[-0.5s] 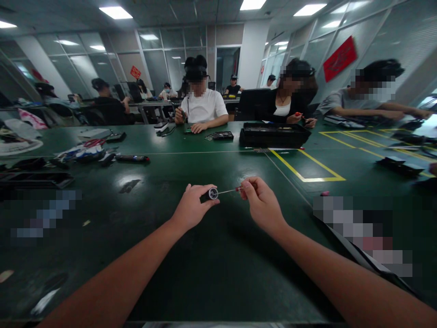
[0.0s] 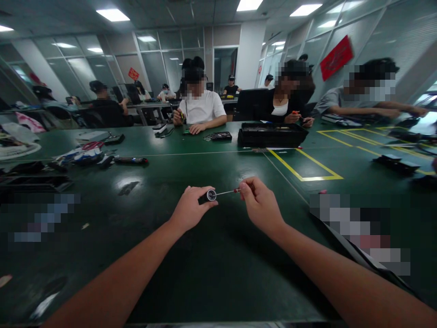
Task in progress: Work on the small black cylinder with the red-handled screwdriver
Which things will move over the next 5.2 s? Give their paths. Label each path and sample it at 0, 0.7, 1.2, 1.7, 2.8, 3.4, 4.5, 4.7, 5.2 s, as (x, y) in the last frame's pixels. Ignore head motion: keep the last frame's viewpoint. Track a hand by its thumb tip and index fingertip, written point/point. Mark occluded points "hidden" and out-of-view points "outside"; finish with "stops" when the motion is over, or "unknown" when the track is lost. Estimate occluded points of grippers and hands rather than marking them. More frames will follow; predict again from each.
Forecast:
right hand: (241, 185)/(239, 190) (232, 188)/(235, 198) (232, 188)/(240, 207) (232, 192)/(234, 197) (238, 186)/(235, 189) (247, 178)/(244, 183) (232, 191)/(231, 191) (238, 186)/(232, 195) (239, 187)/(233, 186)

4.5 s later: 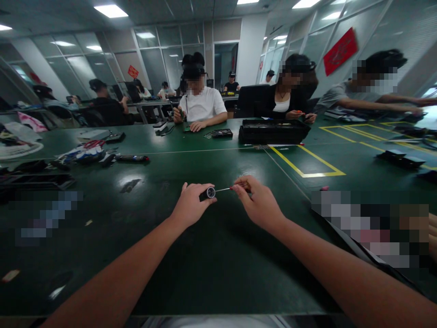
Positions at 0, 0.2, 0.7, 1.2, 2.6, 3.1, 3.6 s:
small black cylinder: (207, 194) (209, 196) (209, 197) (206, 193) (195, 183) (206, 188) (194, 183)
red-handled screwdriver: (231, 188) (234, 191) (235, 192) (240, 184) stops
left hand: (215, 199)/(215, 187) (216, 201)/(217, 189) (217, 202)/(217, 190) (212, 197)/(213, 186) (202, 182)/(201, 175) (212, 194)/(213, 189) (205, 182)/(204, 186)
right hand: (233, 187)/(232, 187) (238, 182)/(233, 191) (240, 183)/(233, 182) (247, 173)/(244, 178) (245, 179)/(241, 179) stops

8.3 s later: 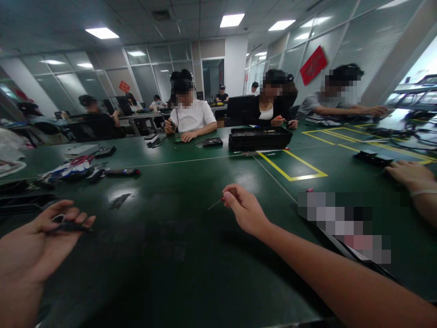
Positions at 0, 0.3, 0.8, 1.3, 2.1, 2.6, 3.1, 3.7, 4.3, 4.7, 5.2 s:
small black cylinder: (68, 225) (147, 196) (194, 203) (195, 203) (197, 205) (198, 206) (199, 208) (201, 205) (198, 201) (213, 219) (224, 210)
red-handled screwdriver: (223, 199) (223, 193) (221, 199) (219, 197) (219, 203) (221, 202) (222, 201) (231, 192) (238, 182) (234, 187) (234, 187)
small round metal insert: hidden hidden (199, 202) (201, 202) (202, 203) (204, 205) (205, 207) (206, 203) (219, 208) (229, 213) hidden
left hand: (63, 227)/(71, 207) (147, 191)/(155, 180) (199, 207)/(204, 196) (201, 208)/(204, 195) (202, 210)/(205, 196) (203, 211)/(206, 197) (205, 214)/(209, 201) (204, 208)/(208, 196) (203, 205)/(204, 192) (223, 222)/(221, 221) (230, 212)/(231, 211)
right hand: (226, 193)/(222, 196) (225, 195)/(221, 192) (225, 195)/(219, 192) (223, 197)/(218, 194) (219, 196)/(230, 213) (224, 196)/(218, 194) (225, 198)/(221, 190) (234, 181)/(231, 189) (244, 178)/(241, 180) (240, 183)/(238, 185) (240, 180)/(239, 184)

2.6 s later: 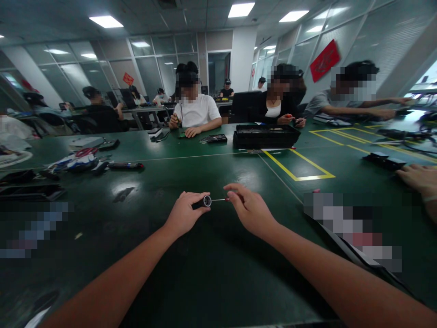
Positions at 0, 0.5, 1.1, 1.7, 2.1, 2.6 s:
small black cylinder: (202, 202) (203, 205) (205, 201) (203, 197) (216, 216) (228, 207)
red-handled screwdriver: (226, 200) (227, 198) (236, 190) (243, 180) (239, 185) (239, 185)
small round metal insert: (208, 201) (209, 204) (210, 200) (223, 206) (233, 210) hidden
left hand: (207, 208)/(210, 194) (208, 211)/(213, 197) (208, 205)/(213, 193) (208, 201)/(208, 189) (227, 219)/(225, 218) (234, 210)/(235, 209)
right hand: (229, 194)/(223, 191) (230, 195)/(226, 187) (240, 179)/(236, 187) (250, 176)/(247, 178) (246, 181)/(243, 183) (246, 178)/(244, 182)

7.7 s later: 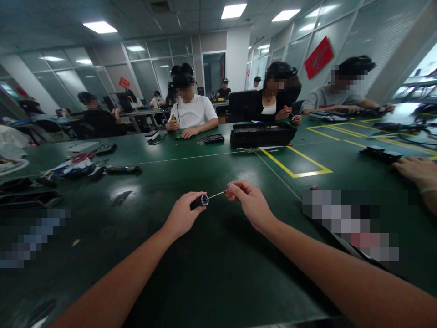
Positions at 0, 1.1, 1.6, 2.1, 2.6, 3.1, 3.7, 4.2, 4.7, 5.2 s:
red-handled screwdriver: (225, 191) (223, 199) (221, 198) (221, 198) (222, 199) (224, 200) (222, 199) (227, 200) stops
right hand: (229, 185)/(226, 188) (223, 192)/(234, 208) (222, 193)/(233, 206) (223, 197)/(226, 202) (224, 201)/(219, 199) (227, 190)/(220, 191) (224, 200)/(217, 194) (229, 191)/(224, 186) stops

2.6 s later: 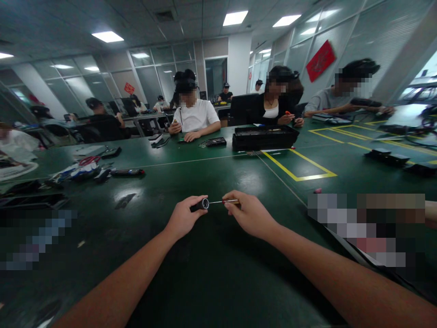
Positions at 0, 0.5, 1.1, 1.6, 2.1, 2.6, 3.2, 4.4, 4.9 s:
red-handled screwdriver: (225, 201) (226, 203) (224, 202) (229, 203) (227, 203) (229, 204) (227, 202) (230, 194) (235, 192)
small round metal insert: (206, 203) (206, 204) (204, 201) (208, 206) (207, 206) (207, 206) (208, 205) (209, 203) (222, 217)
right hand: (227, 203)/(222, 202) (229, 193)/(222, 194) (226, 203)/(219, 197) (231, 194)/(226, 189) (227, 195)/(224, 189) (230, 195)/(224, 191) (227, 199)/(223, 191) (234, 187)/(231, 191) (239, 183)/(237, 188)

